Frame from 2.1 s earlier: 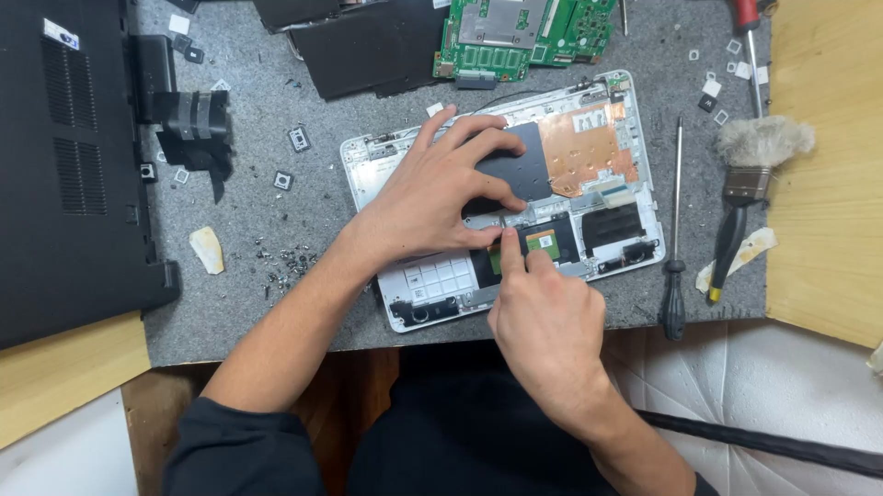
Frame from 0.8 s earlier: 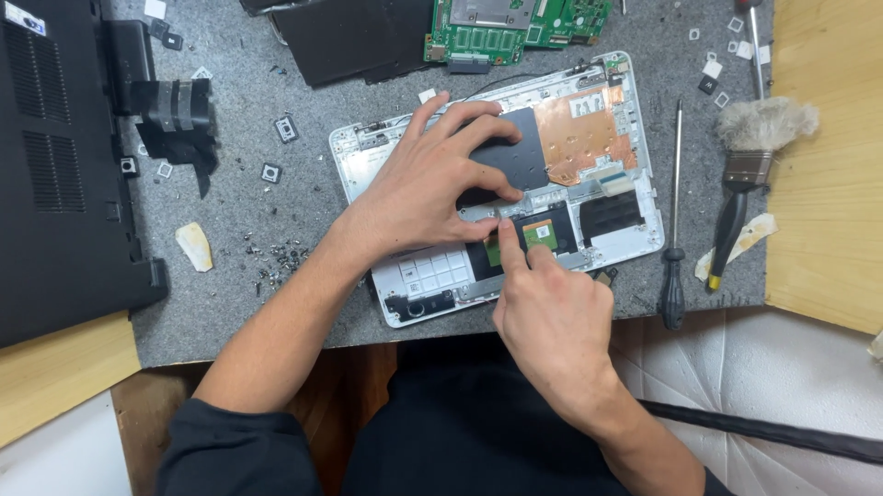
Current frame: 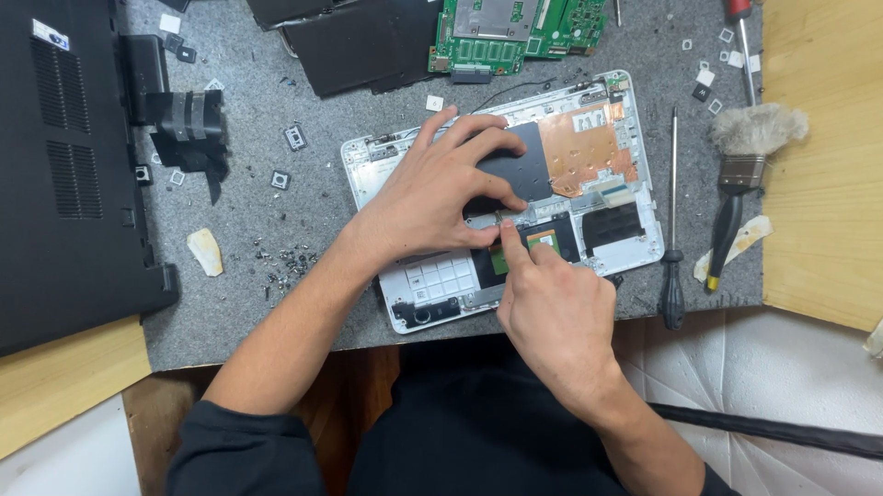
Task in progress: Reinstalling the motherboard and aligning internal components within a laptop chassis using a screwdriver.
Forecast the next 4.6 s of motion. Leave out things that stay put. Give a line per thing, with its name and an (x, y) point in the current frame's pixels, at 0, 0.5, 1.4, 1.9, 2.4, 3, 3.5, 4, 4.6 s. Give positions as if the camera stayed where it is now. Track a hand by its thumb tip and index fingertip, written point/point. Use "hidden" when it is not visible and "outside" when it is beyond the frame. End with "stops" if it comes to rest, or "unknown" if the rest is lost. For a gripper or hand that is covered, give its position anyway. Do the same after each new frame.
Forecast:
small black laptop speaker: (614, 281) (612, 286) (609, 294) (612, 271) (641, 266) (632, 262) (631, 256) (629, 257) (620, 256)
small teal screwdriver with red cap: hidden hidden (670, 313) (682, 313) (677, 280) (675, 270) stops
left hand: (503, 232)/(517, 213) (503, 234)/(516, 213) (593, 318)/(594, 295) (621, 277)/(626, 265) (614, 278)/(643, 241) (611, 281)/(634, 236) (616, 276)/(634, 239) (608, 279)/(634, 239) (606, 274)/(631, 237)
right hand: (518, 275)/(511, 220) (524, 279)/(510, 230) (639, 305)/(652, 312) (657, 304)/(666, 310) (659, 273)/(668, 253) (649, 269)/(660, 241) (649, 264)/(660, 248) (649, 267)/(661, 236) (646, 261)/(658, 251)

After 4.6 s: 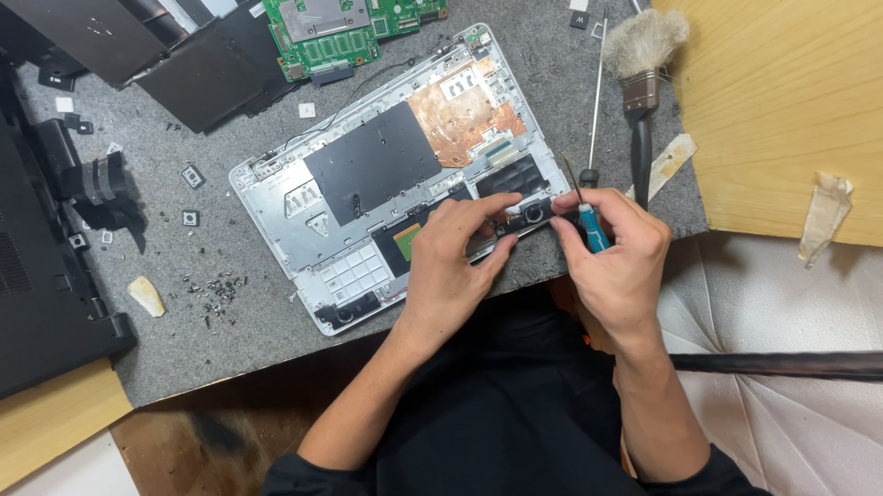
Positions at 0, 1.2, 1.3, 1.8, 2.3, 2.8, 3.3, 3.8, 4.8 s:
small teal screwdriver with red cap: (588, 215) (605, 211) (605, 209) (627, 218) (634, 222) (639, 226) (642, 221) (650, 211) (627, 128)
left hand: (513, 238)/(517, 196) (516, 242)/(517, 203) (516, 241)/(516, 200) (526, 234)/(528, 185) (513, 256)/(515, 206) (329, 326)/(317, 319) (355, 325)/(333, 310) (360, 321)/(305, 296) (356, 314)/(325, 298)
right hand: (557, 215)/(558, 202) (569, 209)/(573, 206) (569, 210)/(572, 205) (586, 206)/(596, 206) (599, 204)/(603, 207) (595, 223)/(595, 214) (595, 220)/(596, 211) (602, 211)/(601, 200) (628, 186)/(601, 136)

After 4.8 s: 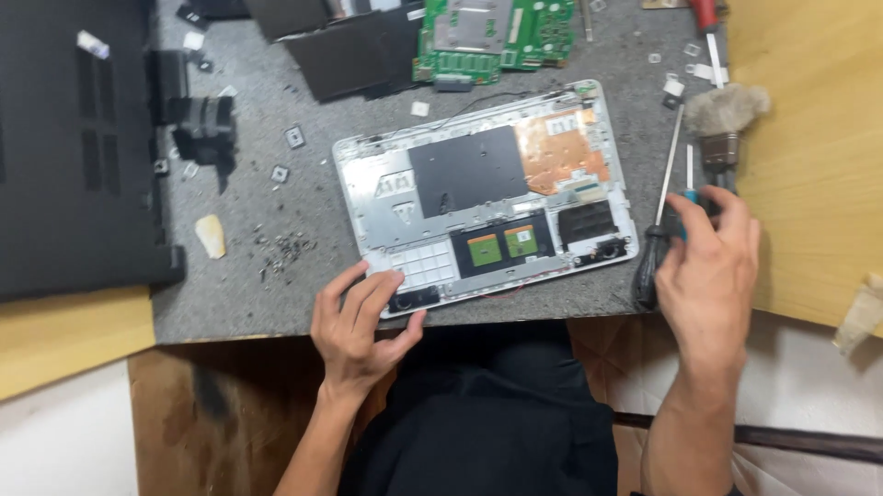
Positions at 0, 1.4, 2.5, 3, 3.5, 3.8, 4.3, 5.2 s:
long black-handled screwdriver: (661, 214) (680, 235) (658, 218) (667, 213) (672, 217) (662, 215) (673, 213) (680, 214)
left hand: (419, 301)/(399, 277) (189, 335)/(197, 323) (217, 317)/(222, 309) (228, 310)/(235, 296) (226, 312)/(235, 290) (222, 306)/(227, 290) (520, 101)/(511, 107) (536, 85)/(525, 87)
right hand: (685, 245)/(671, 197) (659, 244)/(667, 222) (644, 235)/(646, 207) (656, 235)/(655, 200) (662, 238)/(658, 205) (655, 236)/(645, 209) (660, 236)/(665, 202) (665, 233)/(671, 203)

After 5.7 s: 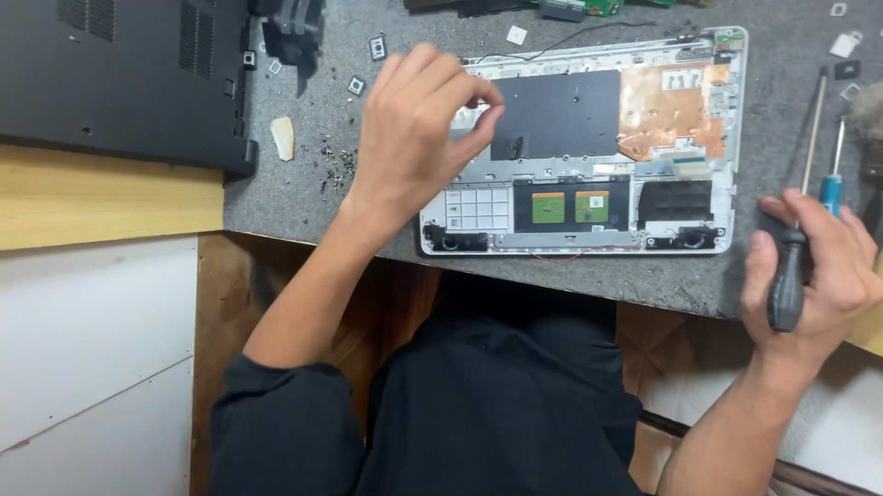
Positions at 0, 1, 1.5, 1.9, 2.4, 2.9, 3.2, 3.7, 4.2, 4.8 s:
long black-handled screwdriver: (802, 209) (835, 244) (834, 243) (834, 242) (834, 241) (835, 242) (834, 242) (858, 259) (848, 372) (817, 339)
left hand: (494, 101)/(488, 104) (652, 238)/(644, 236) (646, 229)/(638, 238) (643, 229)/(647, 233) (645, 238)/(640, 234) (625, 216)/(632, 232) (656, 222)/(642, 226) (635, 217)/(631, 237) (645, 239)/(643, 235) (641, 220)/(655, 231)
right hand: (765, 232)/(788, 195) (825, 259)/(830, 236) (821, 254)/(827, 235) (821, 255)/(827, 234) (820, 255)/(826, 233) (819, 256)/(825, 235) (818, 256)/(824, 235) (840, 277)/(846, 256) outside/(849, 367) (879, 338)/(830, 335)

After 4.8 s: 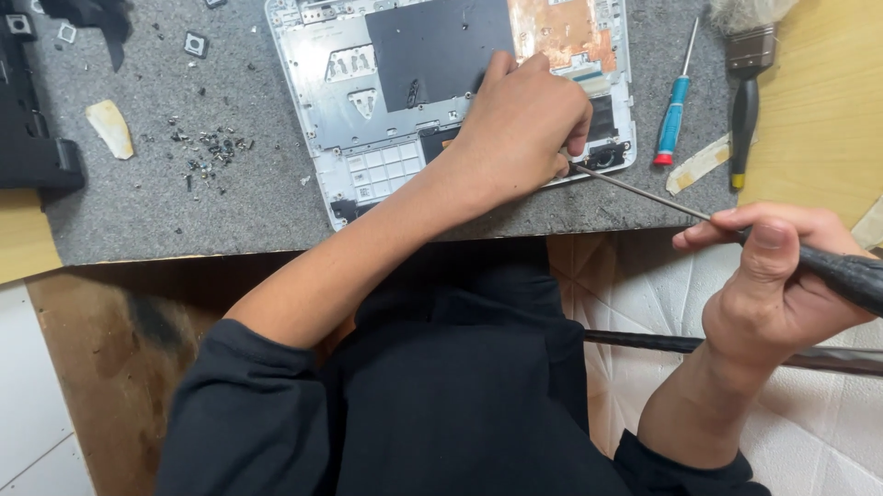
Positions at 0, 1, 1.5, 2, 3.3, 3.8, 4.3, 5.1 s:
long black-handled screwdriver: (728, 227) (740, 221) (738, 214) (742, 193) (734, 189) (731, 154) stops
left hand: (551, 151)/(567, 159) (569, 176)/(563, 170) (570, 174)/(559, 165) (566, 175)/(567, 164) (619, 194)/(639, 182) (629, 192)/(617, 180) (634, 202)/(629, 173) (623, 181)/(617, 176)
right hand: (782, 213)/(735, 221) (771, 196)/(727, 209) (773, 184)/(726, 206) (773, 154)/(726, 181) (668, 174)/(692, 172) (654, 156)/(673, 154) (624, 150)/(662, 145) (621, 161)/(636, 150)

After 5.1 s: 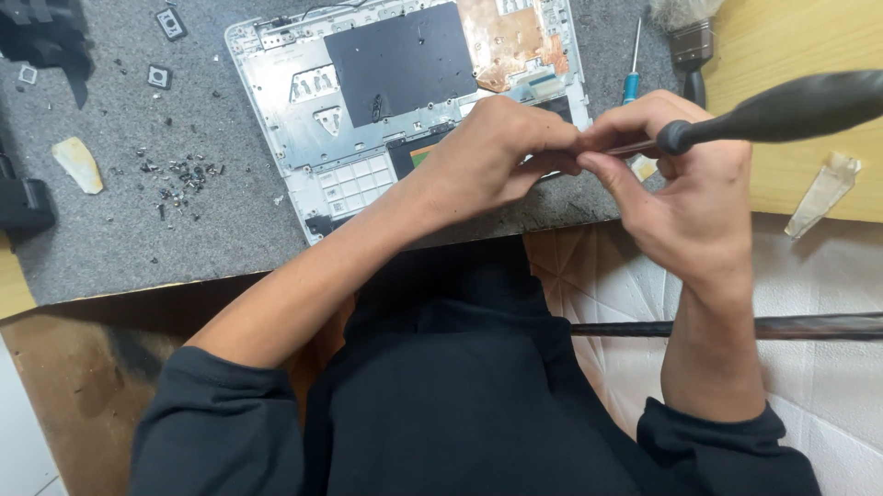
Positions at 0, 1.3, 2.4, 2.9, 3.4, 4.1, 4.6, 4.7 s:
white laptop chassis: (411, 99) (425, 106) (435, 96) stops
long black-handled screwdriver: (679, 136) (663, 138) (696, 148) (699, 156) (724, 195) (667, 193) (675, 205) (681, 200)
left hand: (582, 170)/(575, 166) (545, 146)/(583, 94) outside outside unknown
right hand: (576, 151)/(589, 140) (619, 129)/(660, 147) (707, 182)/(705, 163) (715, 183)/(710, 166) (748, 224)/(725, 200) (606, 230)/(608, 221) (610, 212)/(615, 214) (617, 204)/(622, 210)

